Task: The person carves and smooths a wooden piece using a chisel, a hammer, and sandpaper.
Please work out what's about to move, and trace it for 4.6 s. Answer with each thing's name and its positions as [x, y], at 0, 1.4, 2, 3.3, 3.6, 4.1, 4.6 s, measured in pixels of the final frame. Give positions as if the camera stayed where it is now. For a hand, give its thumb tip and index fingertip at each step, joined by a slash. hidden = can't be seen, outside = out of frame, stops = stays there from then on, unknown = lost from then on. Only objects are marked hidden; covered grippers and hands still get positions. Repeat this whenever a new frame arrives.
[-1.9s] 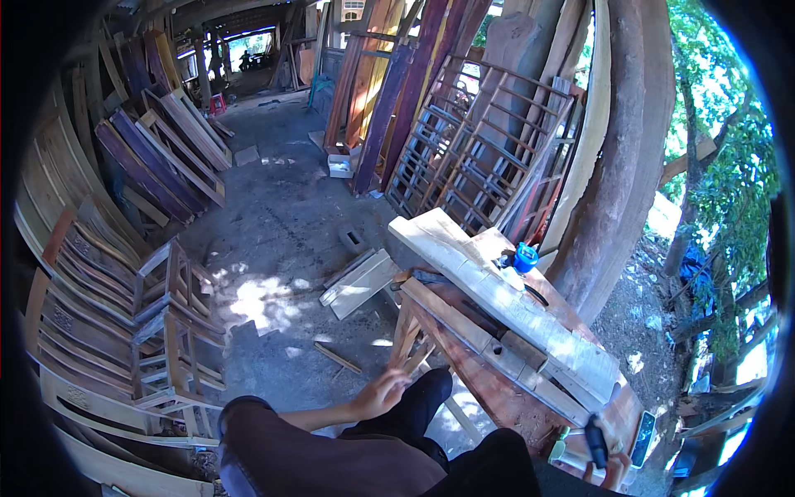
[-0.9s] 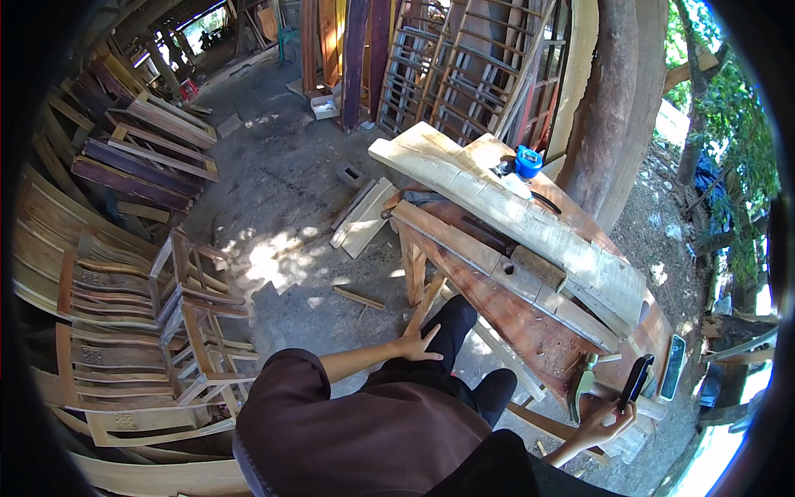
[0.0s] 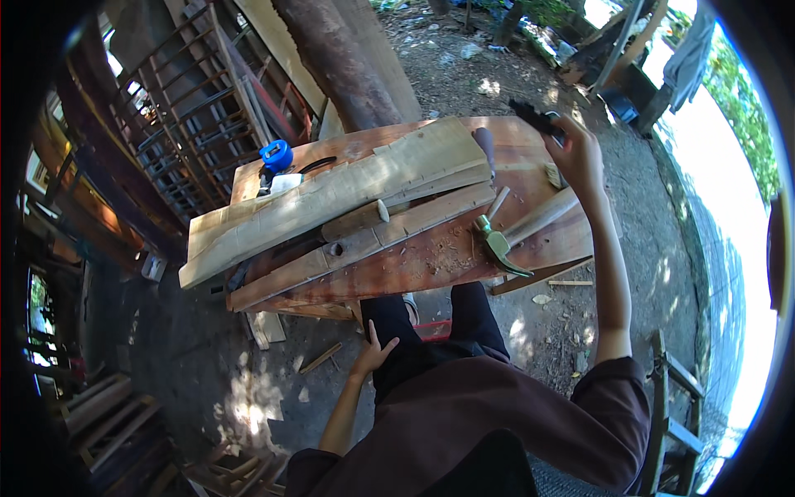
wooden-handled chisel: [339, 229] [342, 221] [226, 382] [329, 258] [326, 251] [333, 245] [337, 245]
left hand: [396, 341]/[367, 319] [352, 235]/[333, 209] [186, 415]/[177, 380] [328, 308]/[323, 246] [257, 305]/[312, 249] [267, 282]/[314, 242] [315, 226]/[341, 236]
right hand: [549, 135]/[553, 123] [535, 253]/[525, 225] [446, 222]/[434, 203] [552, 273]/[549, 257] [551, 274]/[547, 260] [554, 278]/[550, 264] [560, 245]/[550, 226]

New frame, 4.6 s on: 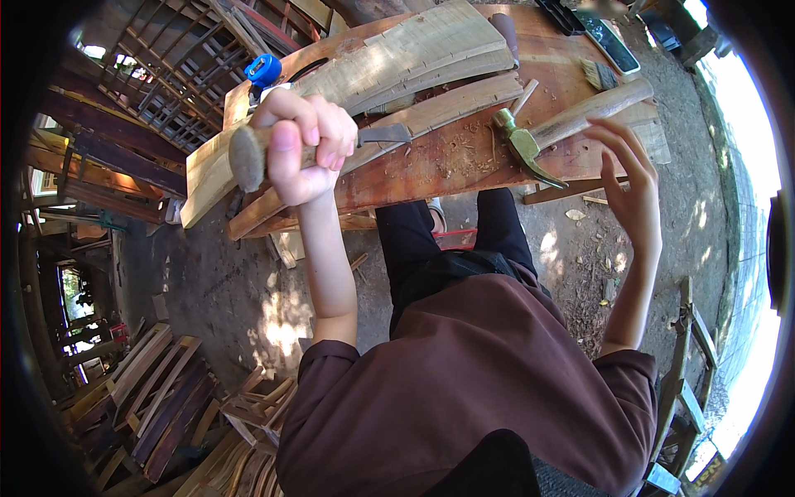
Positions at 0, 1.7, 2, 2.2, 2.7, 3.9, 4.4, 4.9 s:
wooden-handled chisel: [304, 147] [337, 90] [320, 114] [315, 127] [316, 126] [325, 146] [325, 143] [331, 139]
green-headed claw hammer: [565, 124] outside [413, 9] [373, 38] [322, 83] [682, 155] [679, 155] [693, 169]
left hand: [261, 128]/[306, 135] [372, 51]/[359, 77] [338, 69]/[333, 95] [332, 89]/[326, 115] [340, 86]/[337, 95] [326, 111]/[322, 131] [339, 106]/[328, 126] [359, 97]/[343, 123]

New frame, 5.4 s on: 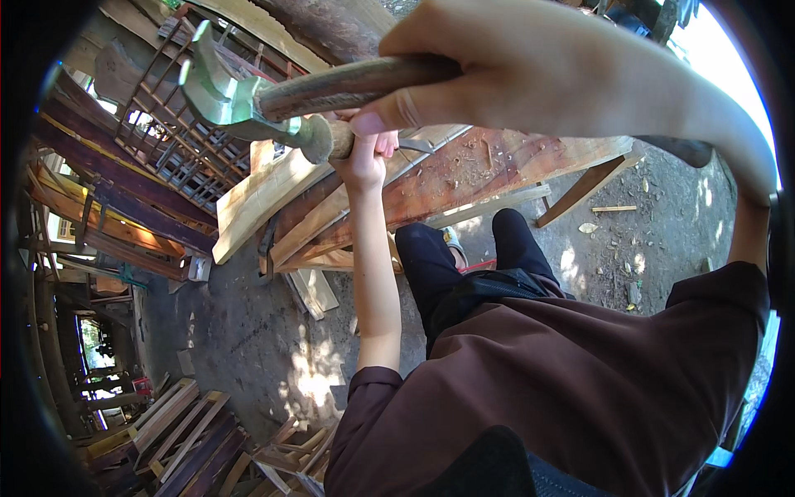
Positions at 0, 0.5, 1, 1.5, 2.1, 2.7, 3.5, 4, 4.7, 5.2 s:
wooden-handled chisel: [348, 140] [359, 154] [365, 150] [324, 156] [371, 139] [417, 79] [447, 53] [444, 57] [426, 88] [375, 174]
green-headed claw hammer: [373, 82] [344, 80] [395, 16] [574, 137] [572, 129] [584, 133] [641, 28] [592, 33] [543, 50] [549, 139]
left hand: [363, 112]/[362, 127] [371, 121]/[370, 138] [378, 116]/[374, 135] [328, 118]/[324, 143] [373, 110]/[366, 132] [448, 66]/[442, 85] [478, 57]/[470, 58] [476, 63]/[465, 63] [464, 83]/[456, 84] [394, 151]/[383, 165]
right hand: [418, 121]/[501, 107] [389, 154]/[431, 128] [454, 77]/[484, 74] [567, 151]/[579, 136] [567, 123]/[577, 132] [578, 147]/[589, 126] outside/[588, 34] [568, 34]/[574, 72] [561, 45]/[556, 96] [547, 134]/[552, 159]

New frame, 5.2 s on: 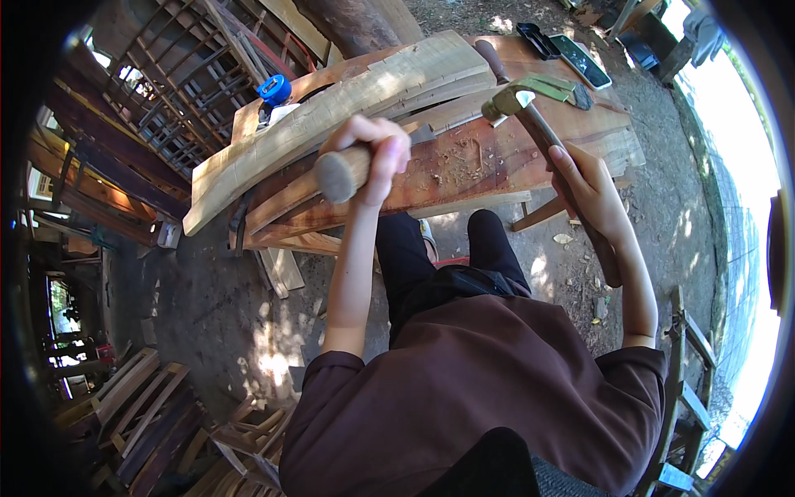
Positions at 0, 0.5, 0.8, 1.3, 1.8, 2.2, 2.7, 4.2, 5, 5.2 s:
wooden-handled chisel: [366, 159] [309, 178] [273, 242] [502, 284] [607, 212] [532, 123] [514, 131] [501, 90] [509, 83] [510, 91]
green-headed claw hammer: [556, 154] [579, 150] [579, 137] [564, 129] [564, 129] [564, 129] [564, 129] [564, 129] [564, 129] [574, 143]
curved wooden piece with a hole: [404, 134] [404, 134] [404, 134] [404, 134] [375, 147] [368, 157] [366, 159] [360, 152] [340, 158] [340, 158]
left hand: [391, 138]/[377, 150] [236, 186]/[264, 204] [197, 282]/[229, 268] [539, 345]/[531, 269] [394, 155]/[368, 134] [393, 160]/[366, 140] [396, 162]/[368, 141] [398, 147]/[376, 128] [544, 76]/[525, 69] [551, 85]/[533, 74]
right hand: [553, 146]/[552, 172] [563, 152]/[584, 148] [572, 143]/[587, 132] [491, 282]/[482, 225] [589, 232]/[588, 192] [523, 110]/[528, 113] [489, 118]/[505, 117] [476, 71]/[481, 79] [506, 122]/[516, 101] [571, 135]/[587, 116]

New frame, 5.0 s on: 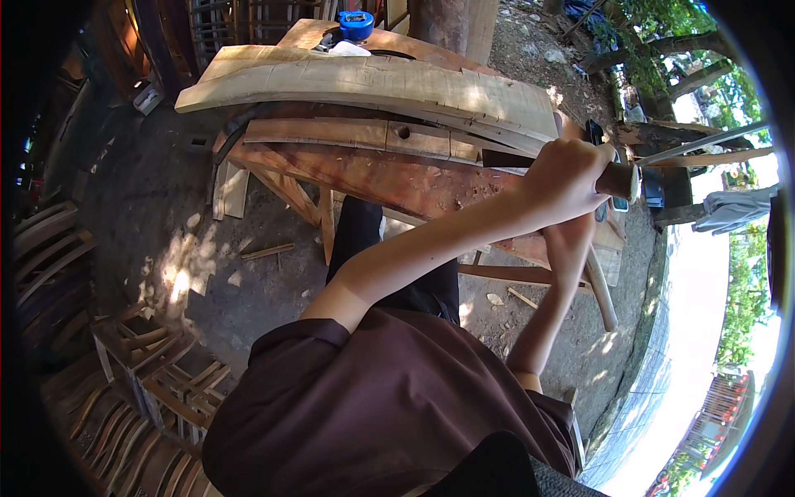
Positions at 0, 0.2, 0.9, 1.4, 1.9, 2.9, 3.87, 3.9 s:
wooden-handled chisel: [571, 171] [568, 178] [574, 182] [564, 177] [549, 173] [536, 167] [181, 297] [172, 297]
green-headed claw hammer: [594, 271] [588, 248] [670, 310] [666, 306] [627, 270] [645, 309] [554, 230] [546, 228]
left hand: [602, 187]/[594, 173] [601, 196]/[595, 180] [604, 201]/[597, 186] [598, 200]/[592, 186] [584, 193]/[579, 179] [573, 187]/[560, 176] [204, 263]/[208, 272] [185, 264]/[191, 274]
right hand: [545, 198]/[563, 186] [578, 235]/[600, 228] [691, 293]/[677, 277] [673, 289]/[657, 284] [632, 266]/[617, 269] [645, 300]/[629, 291] [533, 221]/[551, 214] [530, 223]/[548, 217]

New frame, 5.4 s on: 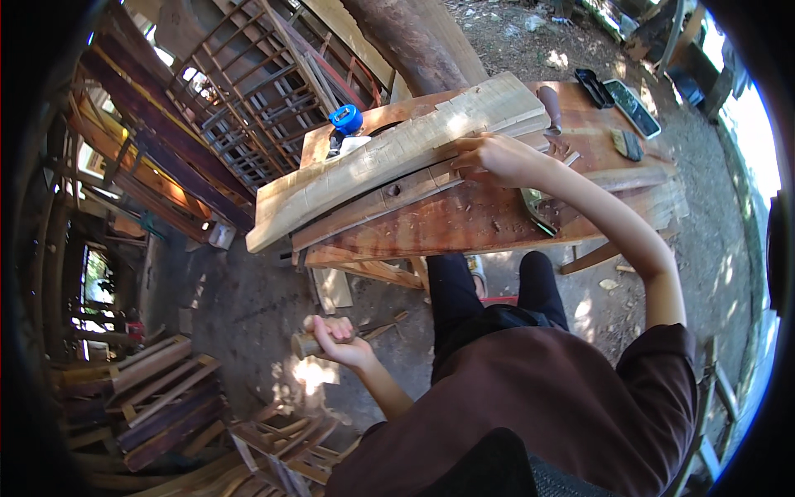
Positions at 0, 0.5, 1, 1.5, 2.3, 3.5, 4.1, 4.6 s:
wooden-handled chisel: [342, 339] [337, 341] [351, 224] [386, 198] [400, 160] [386, 152] [387, 158] [394, 154]
left hand: [314, 319]/[328, 334] [307, 328]/[322, 342] [312, 213]/[328, 234] [358, 183]/[371, 200] [408, 132]/[381, 112] [372, 109]/[364, 131] [370, 114]/[364, 136] [384, 111]/[379, 132]
right hand: [473, 178]/[457, 164] [493, 191]/[482, 182] [587, 204]/[574, 176] [580, 203]/[574, 174] [580, 201]/[575, 173] unknown

